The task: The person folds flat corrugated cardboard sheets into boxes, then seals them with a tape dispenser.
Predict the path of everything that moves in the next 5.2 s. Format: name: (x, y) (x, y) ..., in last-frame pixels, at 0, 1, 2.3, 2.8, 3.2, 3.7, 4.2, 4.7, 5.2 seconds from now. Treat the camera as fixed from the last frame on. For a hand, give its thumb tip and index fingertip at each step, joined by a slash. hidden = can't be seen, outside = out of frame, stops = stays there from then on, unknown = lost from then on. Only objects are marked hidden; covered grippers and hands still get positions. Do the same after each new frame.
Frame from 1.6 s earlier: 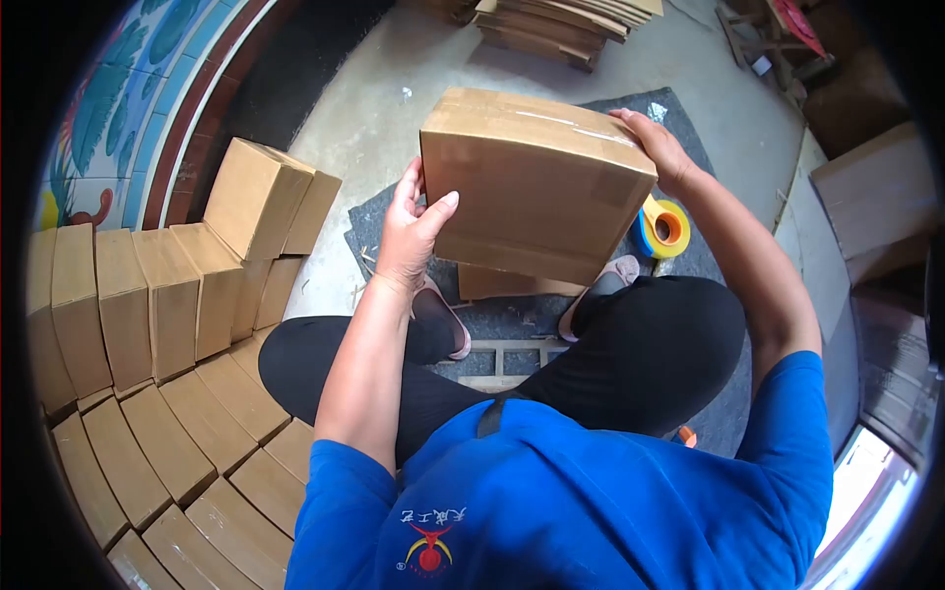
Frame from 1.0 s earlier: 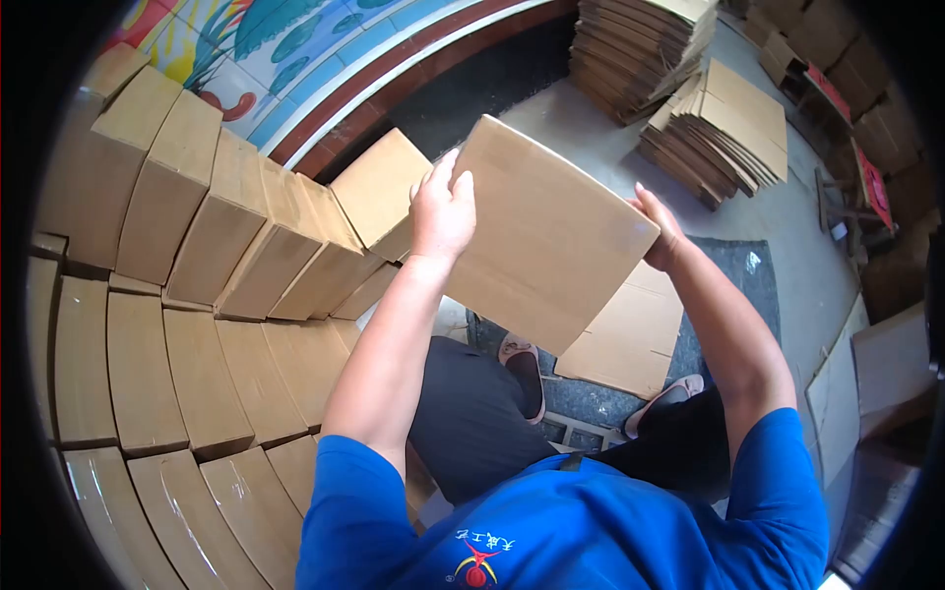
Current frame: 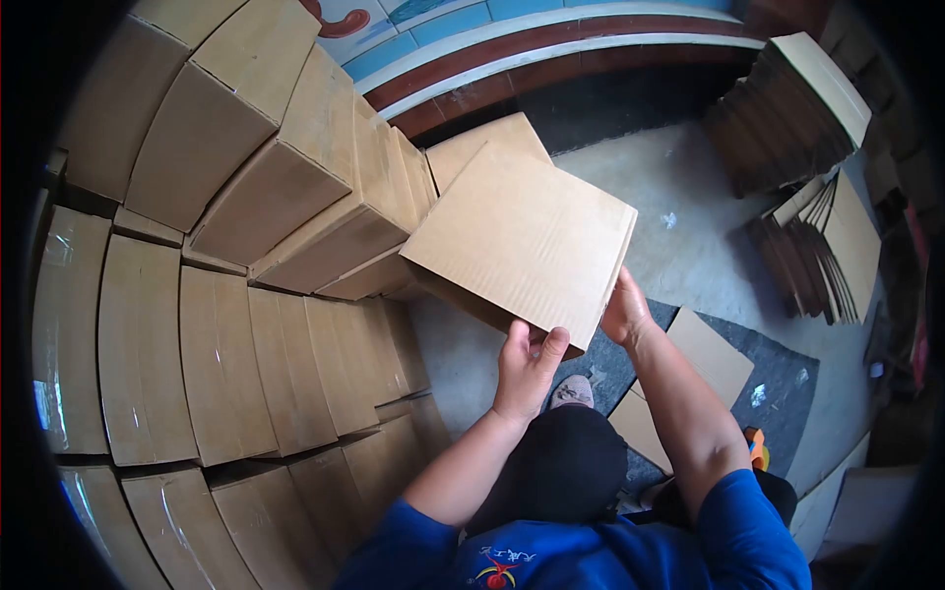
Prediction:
brown cardboard box: (520, 248) (489, 170) stops
brown cardboard box: (687, 383) (687, 383) (700, 408) (717, 425) (715, 426) (713, 421) (714, 422) (702, 404) (710, 405)
left hand: (559, 325)/(550, 305) (513, 279)/(494, 232) (688, 422)/(675, 417) (721, 469)/(714, 439) (704, 433)/(687, 429) (728, 455)/(718, 443) (716, 431)/(701, 430) (711, 386)/(697, 379) (716, 464)/(713, 452)
right hand: (616, 256)/(587, 260) (560, 293)/(560, 277) (810, 489)/(820, 464) (735, 449)/(737, 435) (738, 448)/(745, 420) (738, 435)/(740, 416) (750, 448)/(749, 440) (725, 459)/(723, 454) (726, 455)/(724, 454)

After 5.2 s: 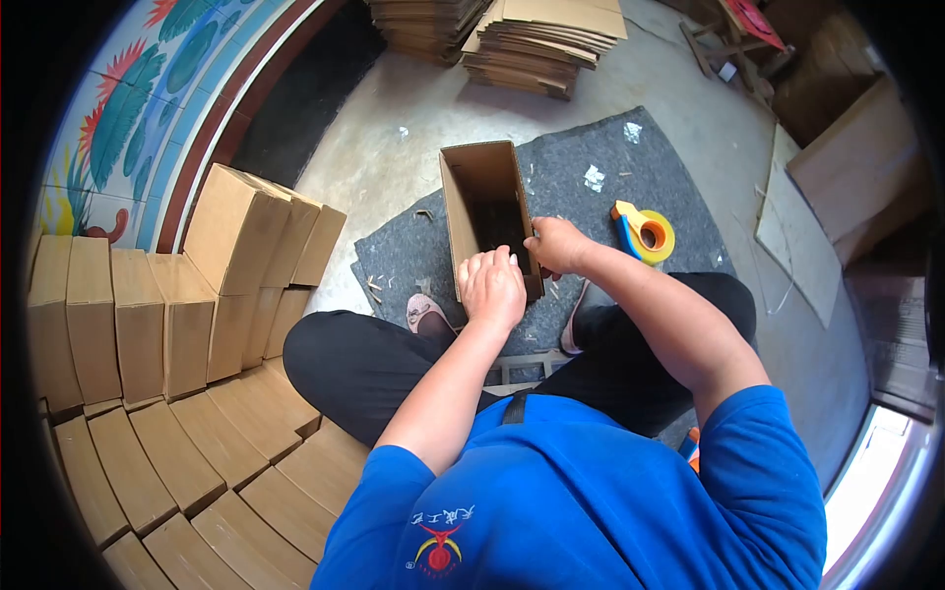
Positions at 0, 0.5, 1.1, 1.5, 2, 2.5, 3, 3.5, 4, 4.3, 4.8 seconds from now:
brown cardboard box: (490, 221) (490, 219) (490, 228) (515, 221) (495, 225) (493, 226) (496, 230) (494, 232) (494, 234) (496, 234) (499, 211)
left hand: (514, 258)/(506, 251) (499, 185)/(486, 157) (504, 210)/(500, 182) (510, 192)/(475, 173) (507, 215)/(482, 186) unknown
right hand: (524, 242)/(532, 244) (525, 239)/(532, 223) (523, 236)/(531, 211) (519, 254)/(530, 204) (511, 267)/(519, 212) (512, 286)/(521, 228) (506, 178)/(505, 151) (493, 185)/(490, 154) (493, 186)/(492, 155) (519, 159)/(530, 131) (635, 247)/(649, 241)

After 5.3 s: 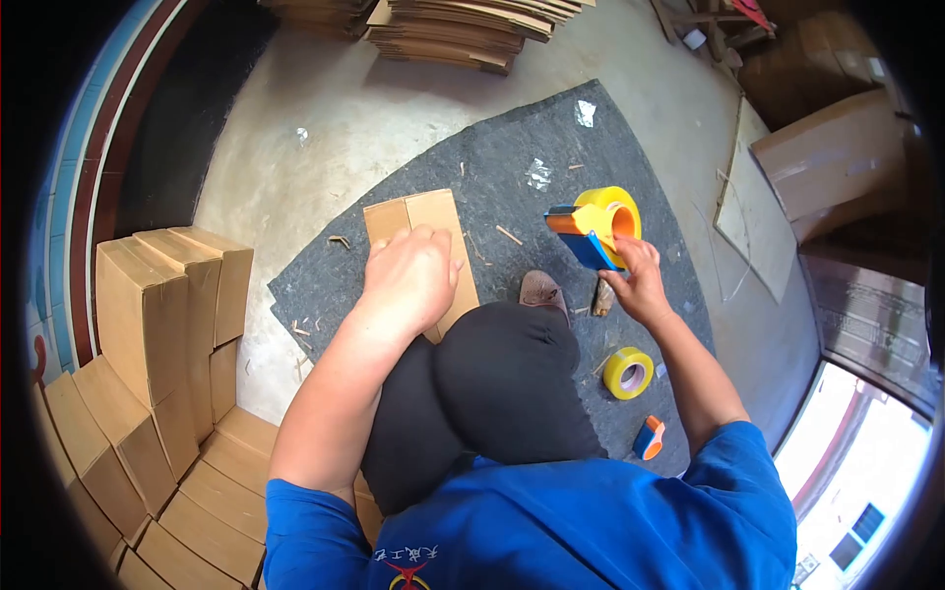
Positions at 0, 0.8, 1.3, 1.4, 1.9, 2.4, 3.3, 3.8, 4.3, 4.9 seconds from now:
brown cardboard box: (425, 261) (425, 261) (425, 261) (425, 261) (429, 264) (427, 266) (429, 267) (434, 275) (427, 292) (427, 292)
blue and orange tape dispenser: (596, 229) (510, 269) (511, 241) (502, 233) (496, 211) (494, 213) (517, 221) (516, 243) (573, 235) (623, 364)
left hand: (451, 274)/(439, 240) (385, 238)/(407, 247) (328, 253)/(335, 252) (329, 243)/(336, 249) (370, 230)/(377, 234) (412, 200)/(401, 200) (417, 199)/(405, 204) (384, 223)/(396, 226) (375, 237)/(394, 232) (451, 503)/(460, 469)
right hand: (603, 275)/(612, 244) (536, 308)/(543, 269) (500, 242)/(537, 237) (487, 227)/(524, 224) (481, 194)/(513, 199) (485, 197)/(518, 202) (477, 235)/(507, 224) (478, 249)/(472, 230) (606, 281)/(599, 229) (693, 501)/(668, 406)

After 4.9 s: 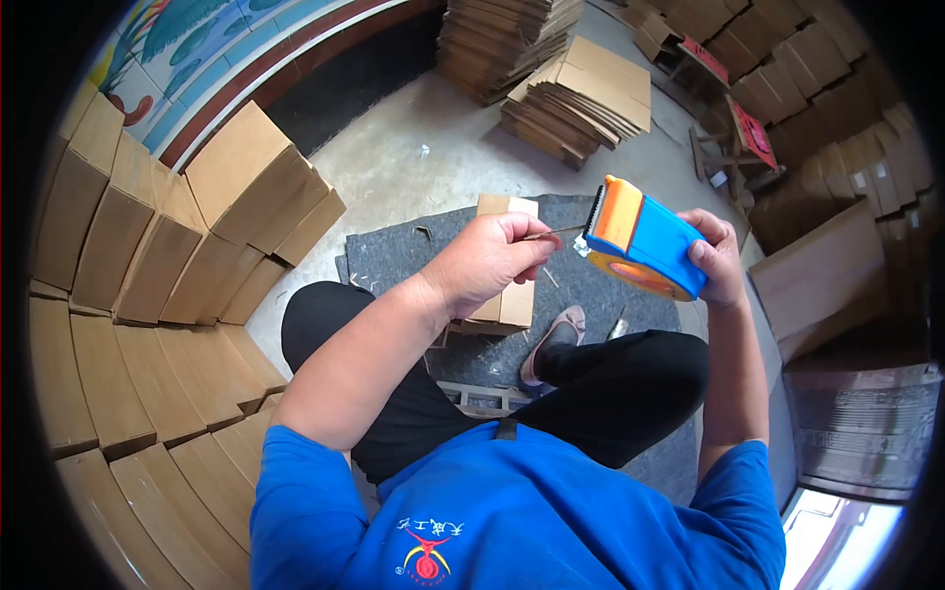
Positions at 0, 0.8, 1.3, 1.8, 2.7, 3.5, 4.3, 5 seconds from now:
brown cardboard box: (499, 265) (499, 265) (499, 265) (499, 265) (499, 265) (501, 262) (501, 261) (511, 250)
blue and orange tape dispenser: (644, 240) (633, 243) (601, 265) (569, 303) (562, 306) (587, 302) (560, 333) (574, 329)
left hand: (556, 247)/(560, 244) (403, 245)/(403, 196) (544, 240)/(553, 250) (457, 275)/(454, 282) (448, 295)/(436, 276) (512, 323)/(507, 273) (505, 302)/(497, 264) (481, 200)/(456, 193)
right hand: (692, 247)/(668, 224) (675, 244)/(653, 229) (635, 263)/(617, 250) (578, 300)/(581, 293) (568, 304)/(573, 295) (590, 299)/(593, 290) (529, 337)/(530, 304) (550, 332)/(560, 326)

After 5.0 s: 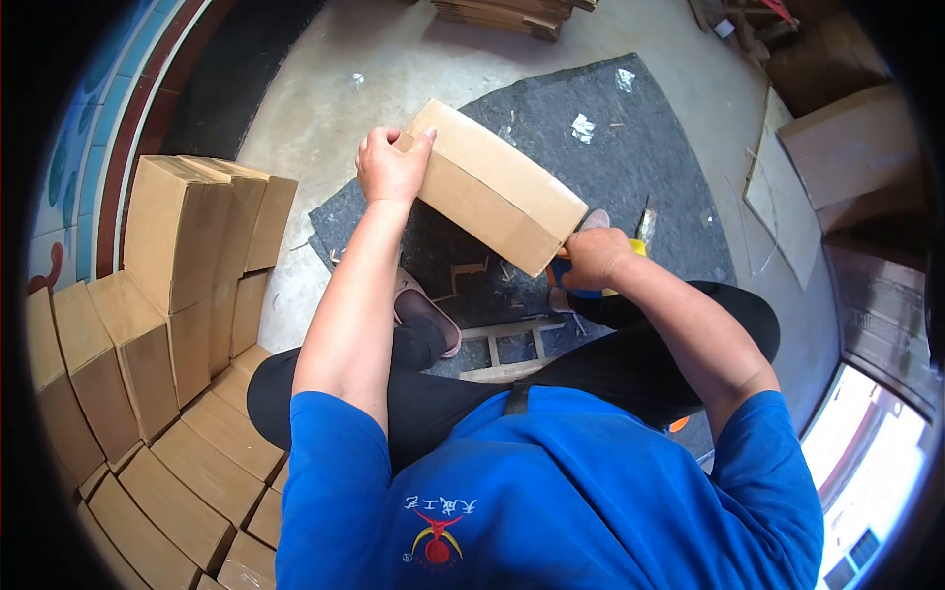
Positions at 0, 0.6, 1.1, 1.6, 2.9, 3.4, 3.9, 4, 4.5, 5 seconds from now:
brown cardboard box: (490, 189) (504, 204) (462, 214) (462, 214) (445, 219) (443, 210) (453, 220) (466, 213) (494, 205) (508, 200)
blue and orange tape dispenser: (595, 268) (655, 183) (566, 242) (531, 212) (496, 195) (496, 195) (478, 196) (482, 195) (532, 193) (627, 201)
left hand: (430, 134)/(395, 136) (413, 188)/(410, 195) (468, 204)/(517, 216) (397, 192)/(402, 197) (392, 189)/(394, 196) (418, 193)/(424, 195) (390, 210)/(390, 209) (415, 192)/(418, 190) (440, 175)/(429, 183) (438, 175)/(430, 188)
right hand: (567, 280)/(578, 263) (659, 183)/(656, 153) (597, 250)/(577, 212) (539, 206)/(546, 182) (437, 251)/(418, 230) (448, 259)/(403, 225) (488, 199)/(511, 166) (485, 200)/(510, 170) (504, 185)/(546, 177) (630, 196)/(642, 191)

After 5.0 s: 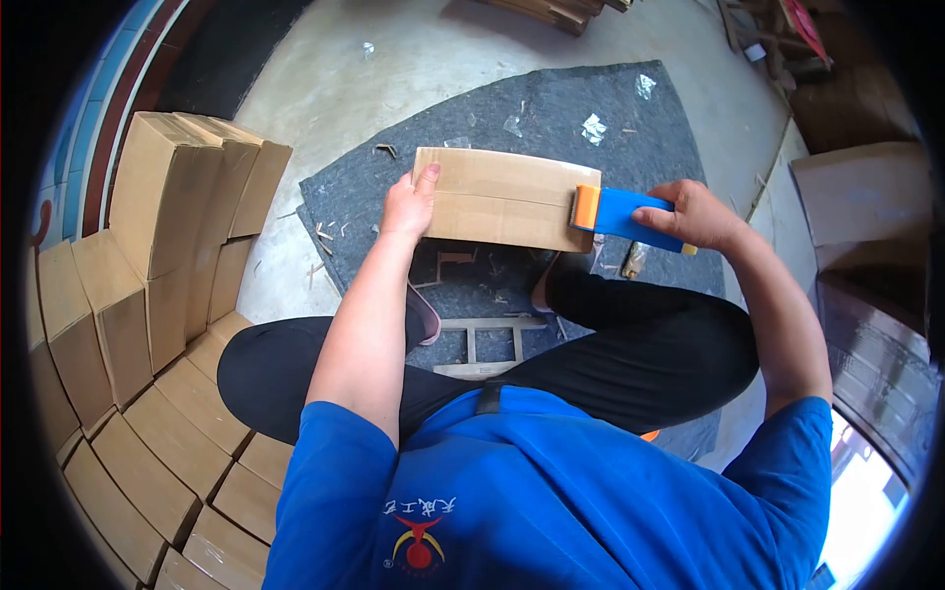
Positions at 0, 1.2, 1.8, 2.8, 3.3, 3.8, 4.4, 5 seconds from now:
brown cardboard box: (505, 199) (543, 206) (549, 208) (543, 207) (529, 194) (502, 198) (422, 186) (50, 307)
blue and orange tape dispenser: (631, 217) (644, 218) (684, 232) (632, 247) (629, 186) (621, 216) stops
left hand: (435, 161)/(426, 172) (605, 236)/(568, 178) (591, 231)/(580, 184) (571, 246)/(588, 190) (582, 262)/(567, 192) (457, 192)/(411, 161) (355, 161)/(313, 135) (104, 217)/(75, 212)
right hand: (635, 214)/(648, 209) (643, 212)/(651, 207) (691, 230)/(693, 227) (584, 266)/(598, 205) (626, 203)/(626, 178) (576, 187)/(589, 168) (574, 128)/(556, 154) (151, 190)/(177, 185)

